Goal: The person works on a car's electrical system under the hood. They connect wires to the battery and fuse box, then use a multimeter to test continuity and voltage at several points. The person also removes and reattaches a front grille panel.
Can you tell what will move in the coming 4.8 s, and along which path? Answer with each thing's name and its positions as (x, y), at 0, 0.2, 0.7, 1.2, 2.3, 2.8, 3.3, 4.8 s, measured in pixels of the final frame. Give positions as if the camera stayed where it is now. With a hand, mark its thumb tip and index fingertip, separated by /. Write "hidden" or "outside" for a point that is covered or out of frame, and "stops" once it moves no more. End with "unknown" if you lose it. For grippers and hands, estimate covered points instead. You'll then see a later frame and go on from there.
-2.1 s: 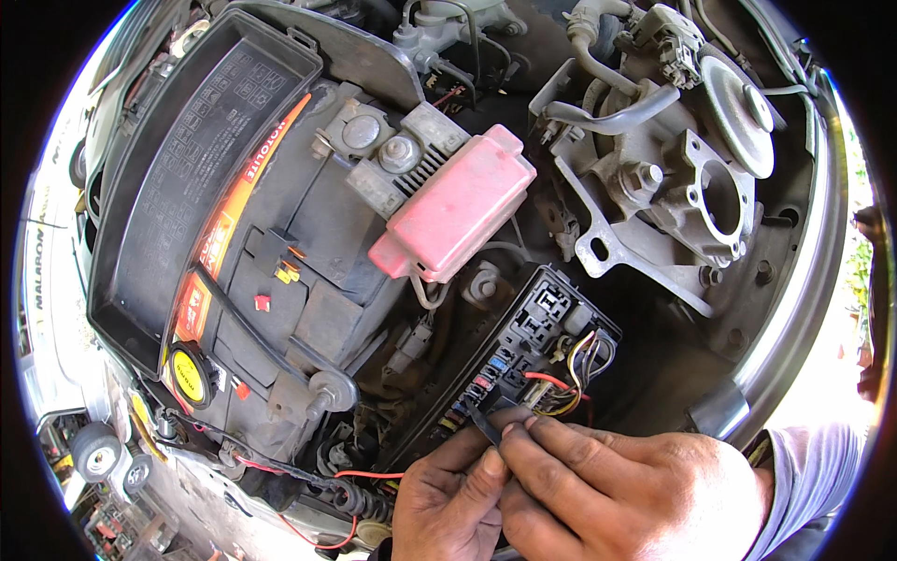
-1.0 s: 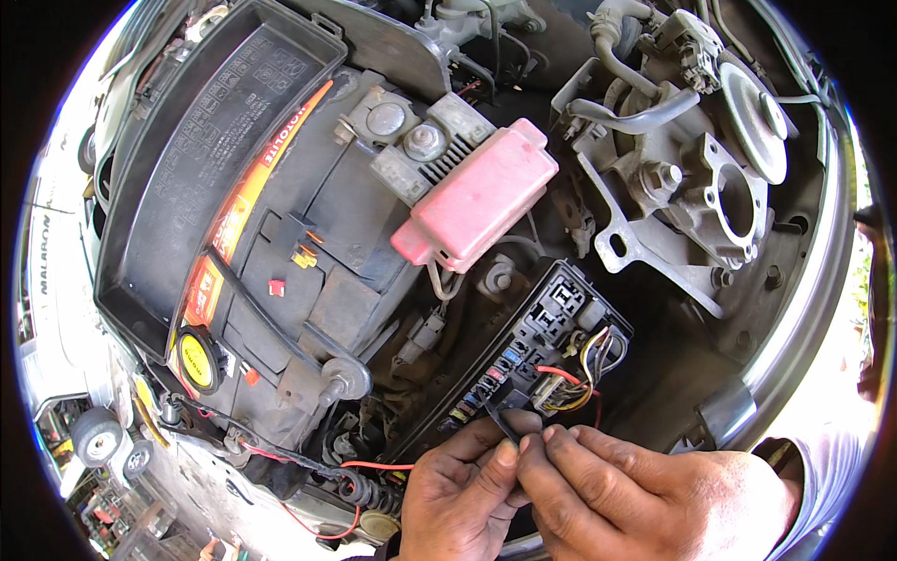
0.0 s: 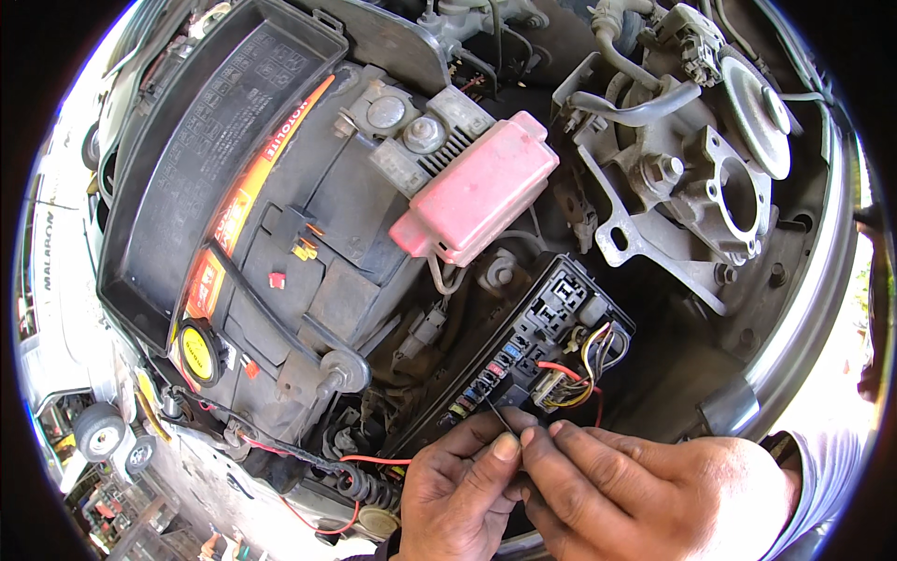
black circuit test probe with coiled cord: (517, 439) (525, 443) (542, 455) (527, 515) outside (230, 537) hidden hidden
small red blade fuse: (278, 280) (278, 280) (278, 280) (278, 280) hidden hidden (805, 501) hidden
left hand: (488, 439)/(517, 413) (484, 442)/(509, 422) (499, 432)/(525, 417) (488, 472)/(523, 434) (211, 533)/(219, 516) (210, 523)/(221, 524) (218, 551)/(232, 552) outside/(270, 555)
right hand: (594, 504)/(560, 466) (592, 529)/(559, 486) (588, 503)/(560, 466) outside/(537, 541) (310, 293)/(268, 260) (559, 420)/(541, 398) (754, 549)/(816, 488) (520, 405)/(514, 387)

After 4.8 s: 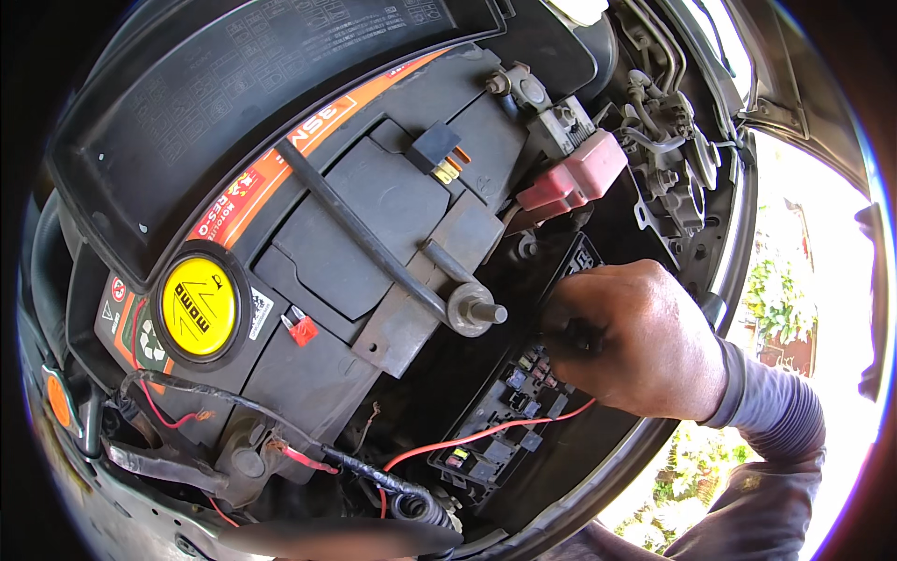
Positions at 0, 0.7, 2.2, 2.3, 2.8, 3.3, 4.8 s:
black circuit test probe with coiled cord: hidden hidden (569, 548) (659, 489) (732, 334) (702, 341) (701, 356)
left hand: outside outside (471, 533)/(500, 467) (599, 462)/(597, 400) outside (562, 480)/(594, 420) (557, 498)/(589, 436)
right hand: (566, 352)/(565, 333) (574, 342)/(572, 325) (596, 486)/(589, 511) (621, 485)/(638, 492) (699, 349)/(695, 306) (667, 345)/(667, 310) (652, 385)/(668, 312)

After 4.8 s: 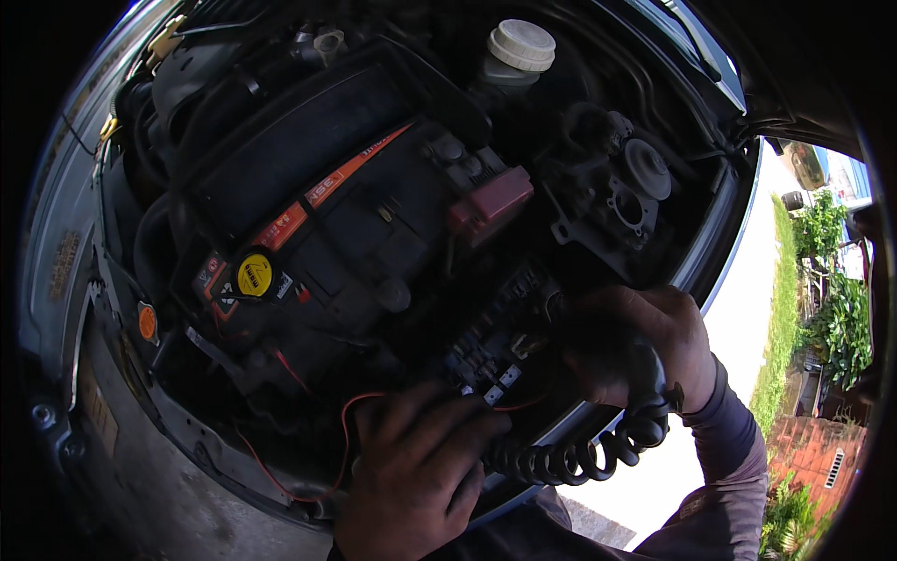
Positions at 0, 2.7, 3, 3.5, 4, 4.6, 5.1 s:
black circuit test probe with coiled cord: (624, 362) (662, 421) outside (268, 529) (350, 510) stops
left hand: (471, 473)/(500, 418) (476, 449)/(482, 393) (376, 471)/(325, 420) (320, 516)/(294, 514) (326, 515)/(302, 514) (374, 519)/(359, 517) (233, 495)/(229, 486)
right hand: (569, 384)/(578, 315) (583, 391)/(606, 342) (456, 444)/(500, 401) (326, 475)/(323, 448) (402, 420)/(379, 404) (452, 420)/(395, 380) (262, 536)/(253, 529)

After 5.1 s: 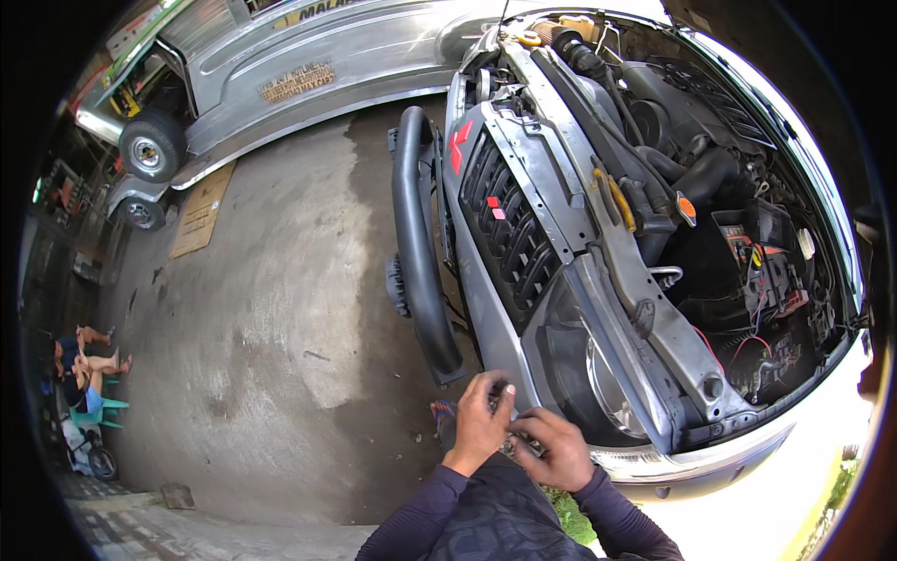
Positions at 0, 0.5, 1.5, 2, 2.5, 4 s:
left hand: (511, 383)/(505, 373) (433, 182)/(429, 162) (498, 154)/(498, 138) (487, 166)/(484, 151) (486, 166)/(480, 151) (495, 182)/(482, 186)
right hand: (528, 441)/(527, 428) (496, 298)/(514, 292) (577, 262)/(595, 267) (532, 324)/(541, 327) (474, 340)/(479, 342) (461, 298)/(490, 312)

